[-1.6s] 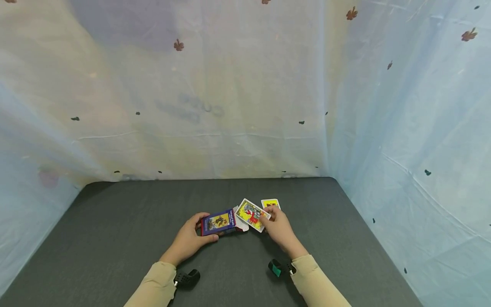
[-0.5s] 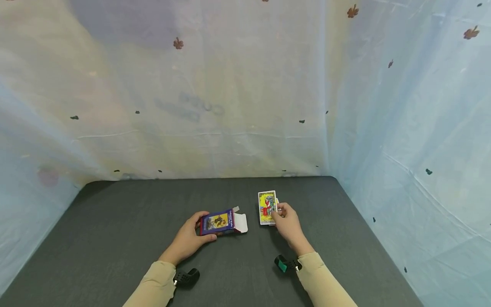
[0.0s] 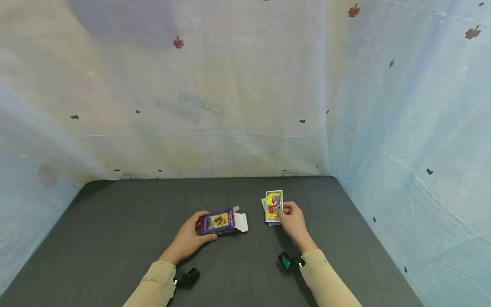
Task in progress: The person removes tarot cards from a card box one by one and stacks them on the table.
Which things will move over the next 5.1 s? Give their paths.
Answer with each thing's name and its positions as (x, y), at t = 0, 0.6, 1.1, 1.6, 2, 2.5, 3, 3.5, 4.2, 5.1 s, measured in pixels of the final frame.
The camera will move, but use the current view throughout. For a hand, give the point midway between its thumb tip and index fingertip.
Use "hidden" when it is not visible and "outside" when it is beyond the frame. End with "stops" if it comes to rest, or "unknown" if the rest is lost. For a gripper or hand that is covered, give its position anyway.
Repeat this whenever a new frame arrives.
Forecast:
right hand: (276, 209) (279, 213) (277, 209) (281, 213) (280, 213) (279, 214) (268, 212) (237, 218) (232, 225) (234, 223)

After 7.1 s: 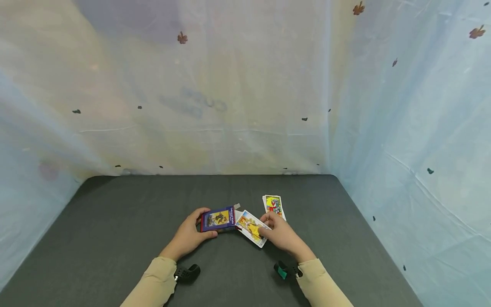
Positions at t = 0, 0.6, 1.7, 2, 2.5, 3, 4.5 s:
pale tarot card with yellow-robed figure: (253, 229) (272, 212) stops
right hand: (255, 226) (275, 215) (278, 208) (280, 210) (282, 212) (280, 210) (272, 210)

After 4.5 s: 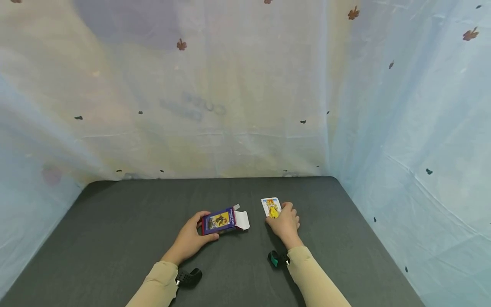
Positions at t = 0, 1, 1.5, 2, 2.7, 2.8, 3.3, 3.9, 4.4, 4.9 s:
blue-sky tarot card with colorful figure: hidden hidden hidden hidden hidden hidden hidden (237, 213) (245, 215) (251, 217)
right hand: (272, 212) (247, 213) (240, 216) (238, 217) (237, 216) (235, 216) (233, 214) (233, 218) (248, 212) (256, 211)

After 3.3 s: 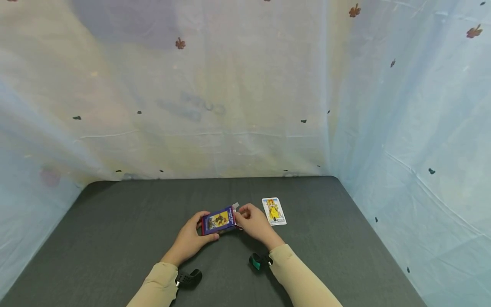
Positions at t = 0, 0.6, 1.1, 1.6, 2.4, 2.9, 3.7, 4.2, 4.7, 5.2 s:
blue-sky tarot card with colorful figure: hidden (238, 213) (245, 215) (251, 217) (260, 212) (265, 209) (281, 205) (278, 208) (276, 210) (275, 212)
right hand: (233, 215) (233, 218) (248, 212) (256, 211) (265, 211) (270, 212) (286, 207) (282, 210) (282, 214) (279, 215)

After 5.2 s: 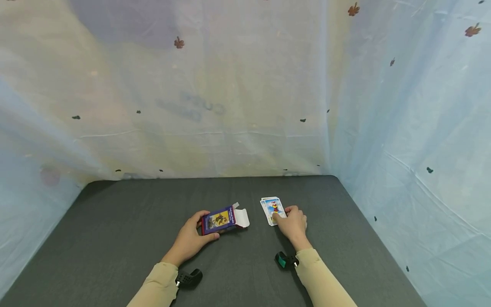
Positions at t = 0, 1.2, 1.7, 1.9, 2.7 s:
right hand: (278, 214) (273, 214) (269, 208) (269, 206) (279, 218)

